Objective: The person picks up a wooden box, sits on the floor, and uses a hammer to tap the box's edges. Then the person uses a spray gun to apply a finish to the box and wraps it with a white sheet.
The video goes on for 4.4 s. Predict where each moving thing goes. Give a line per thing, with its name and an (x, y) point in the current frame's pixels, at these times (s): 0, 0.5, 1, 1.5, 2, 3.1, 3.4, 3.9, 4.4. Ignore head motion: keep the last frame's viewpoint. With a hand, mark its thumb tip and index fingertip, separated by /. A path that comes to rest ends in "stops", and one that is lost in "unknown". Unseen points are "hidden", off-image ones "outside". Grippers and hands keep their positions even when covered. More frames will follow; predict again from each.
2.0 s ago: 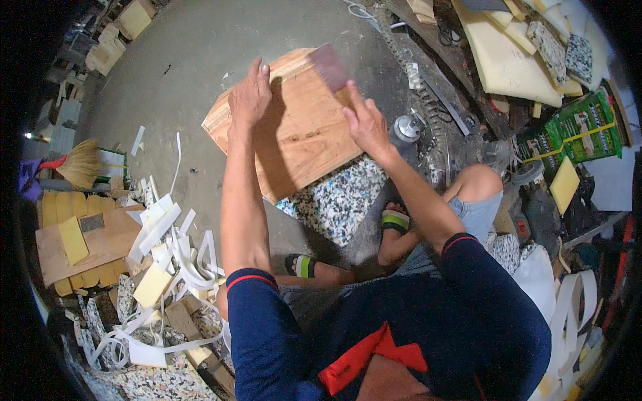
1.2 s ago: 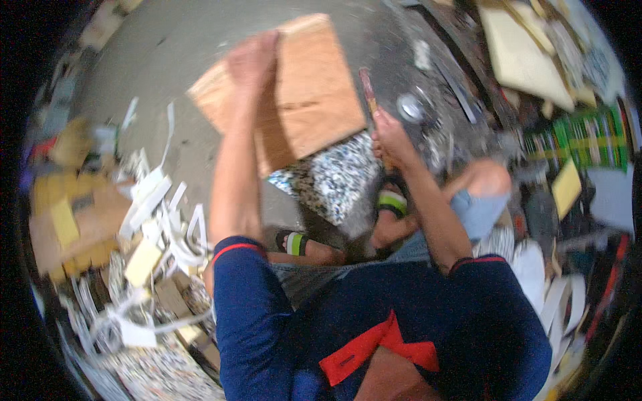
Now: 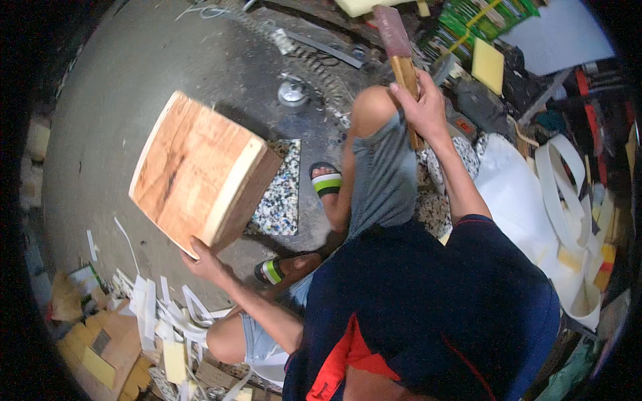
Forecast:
wooden box: (203, 172) (199, 181) (186, 210) (197, 229) (183, 233) (170, 236) (171, 238) (168, 246) (169, 280)
flat reddish blade tool with wooden handle: (400, 60) (415, 140) (405, 145) (405, 145) hidden hidden hidden hidden hidden
claw hammer: hidden hidden hidden hidden (408, 90) (182, 83) (176, 81) (202, 135) (199, 164)
left hand: (189, 236)/(183, 241) (152, 163)/(131, 165) (135, 234)/(135, 256) (210, 282)/(188, 291) (231, 232)/(196, 212) (209, 212)/(172, 211) (209, 214)/(173, 212) (214, 218)/(178, 217) (180, 300)/(160, 317)
right hand: (391, 92)/(406, 74) (390, 167)/(400, 158) (379, 202)/(385, 191) (378, 198)/(379, 193) (399, 103)/(397, 96) (182, 117)/(154, 109) (170, 115)/(148, 106) (200, 137)/(179, 127) (198, 170)/(178, 152)

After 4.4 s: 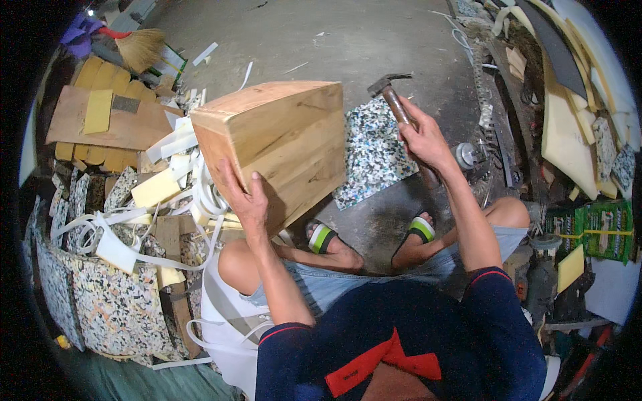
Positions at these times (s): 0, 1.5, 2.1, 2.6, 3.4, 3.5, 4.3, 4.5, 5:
wooden box: (276, 148) (255, 160) (251, 153) (225, 173) (225, 178) (226, 178) (215, 170) (216, 165) (215, 162)
claw hammer: (405, 124) (336, 38) (349, 73) (327, 136) (294, 108) (297, 101) (313, 132) (283, 138) (280, 119)
left hand: (262, 170)/(225, 157) (235, 196)/(200, 200) (223, 182)/(190, 189) (204, 196)/(190, 202) (206, 203)/(192, 210) (206, 204)/(192, 212) (191, 149)/(197, 147) (191, 126)/(201, 127) (191, 113)/(197, 115)
right hand: (402, 126)/(400, 99) (321, 43)/(307, 25) (340, 75)/(332, 57) (318, 134)/(317, 115) (277, 110)/(272, 94) (278, 107)/(274, 91) (307, 134)/(310, 126) (283, 145)/(283, 133) (263, 126)/(266, 135)

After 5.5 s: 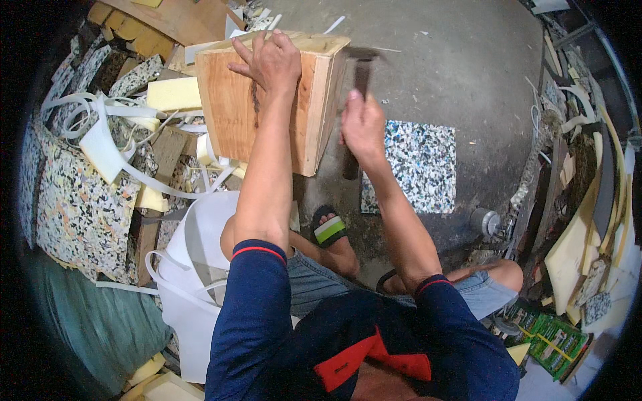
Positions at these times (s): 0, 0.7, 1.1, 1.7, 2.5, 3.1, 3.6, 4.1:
wooden box: (271, 100) (271, 100) (270, 98) (268, 95) (282, 87) (334, 82) (280, 118) (287, 121)
claw hammer: (358, 105) (384, 87) (348, 96) (345, 93) (451, 216) (437, 205) (426, 200) (399, 118)
left hand: (277, 31)/(279, 37) (278, 29)/(280, 35) (280, 27)/(278, 32) (280, 25)/(279, 30) (255, 38)/(225, 23) (304, 45)/(270, 13) (238, 119)/(191, 122) (248, 121)/(200, 129)
right hand: (352, 92)/(348, 107) (357, 83)/(359, 88) (351, 77)/(352, 89) (338, 80)/(336, 100) (442, 212)/(442, 217) (431, 205)/(431, 205) (421, 204)/(421, 196) (398, 114)/(394, 95)

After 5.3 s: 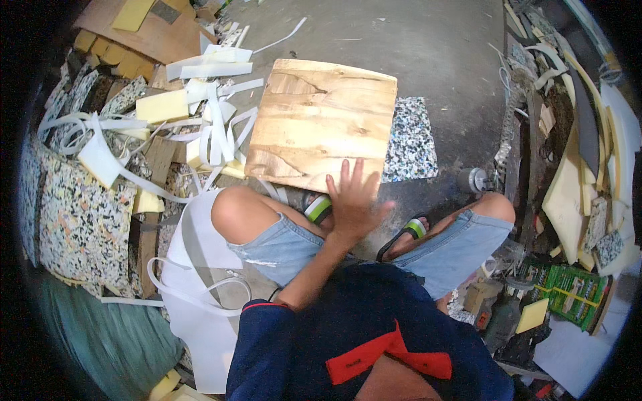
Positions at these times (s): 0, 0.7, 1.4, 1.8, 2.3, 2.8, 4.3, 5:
wooden box: (323, 126) (373, 130) (430, 144) (416, 111) (397, 108) stops
left hand: (384, 197)/(366, 169) (315, 152)/(294, 152) (385, 134)/(378, 130) (378, 118)/(362, 108) (372, 121)/(349, 113) (376, 122)/(352, 110) (341, 42)/(329, 44) (293, 29)/(287, 25)
right hand: (443, 275)/(446, 280) (438, 166)/(446, 153) (479, 164)/(477, 151) (459, 115)/(453, 114) (414, 53)/(410, 47) (403, 45)/(402, 43) (462, 131)/(453, 142) (514, 276)/(513, 274)

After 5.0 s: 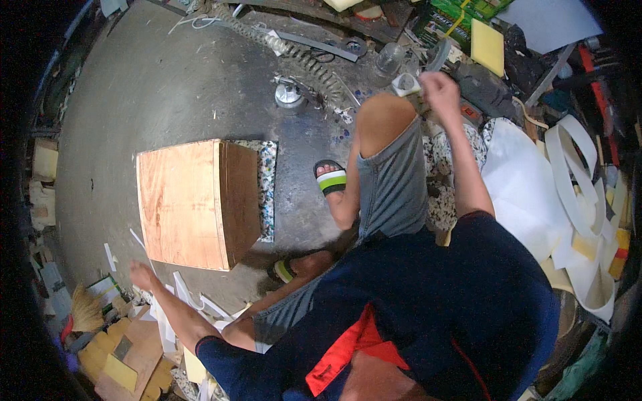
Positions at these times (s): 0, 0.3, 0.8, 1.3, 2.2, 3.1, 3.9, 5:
metal spray gun with canister: (289, 94) (289, 94) (290, 94) (286, 186) (265, 263) (271, 205) (232, 95) (224, 228)
left hand: (136, 263)/(133, 265) (182, 359)/(186, 366) (240, 372)/(239, 368) (228, 355)/(226, 351) (238, 363)/(236, 358) stops
right hand: (418, 77)/(415, 75) (320, 111)/(324, 87) (298, 70)/(310, 64) (300, 159)/(303, 155) (278, 258)/(274, 242) (270, 183)/(285, 183) (201, 86)/(225, 75) (192, 198)/(220, 190)

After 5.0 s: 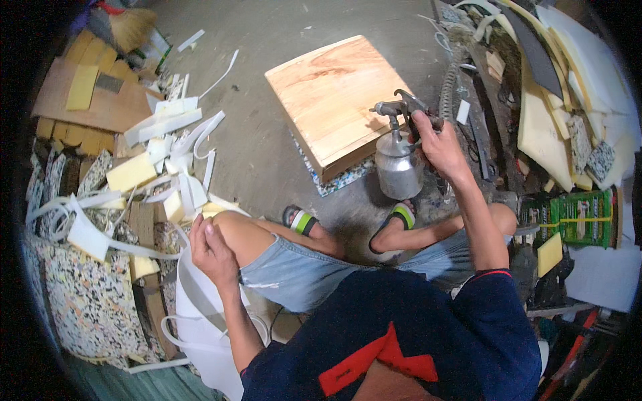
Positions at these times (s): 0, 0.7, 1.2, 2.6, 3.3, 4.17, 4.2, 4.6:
wooden box: (339, 105) (339, 105) (339, 105) (308, 104) (296, 92) (298, 76) stops
metal spray gun with canister: (400, 148) (390, 187) (388, 198) (404, 141) (397, 136) (396, 129) (395, 130) (382, 169)
left hand: (208, 225)/(208, 218) (206, 230)/(208, 222) (203, 231)/(206, 224) (231, 83)/(241, 91) (216, 95)/(228, 99) (212, 96)/(221, 101) stops
right hand: (414, 111)/(414, 132) (413, 158)/(405, 179) (409, 176)/(405, 190) (461, 132)/(425, 132) (439, 115)/(414, 127) (396, 120)/(400, 125) (395, 124)/(400, 130) (388, 163)/(388, 172)

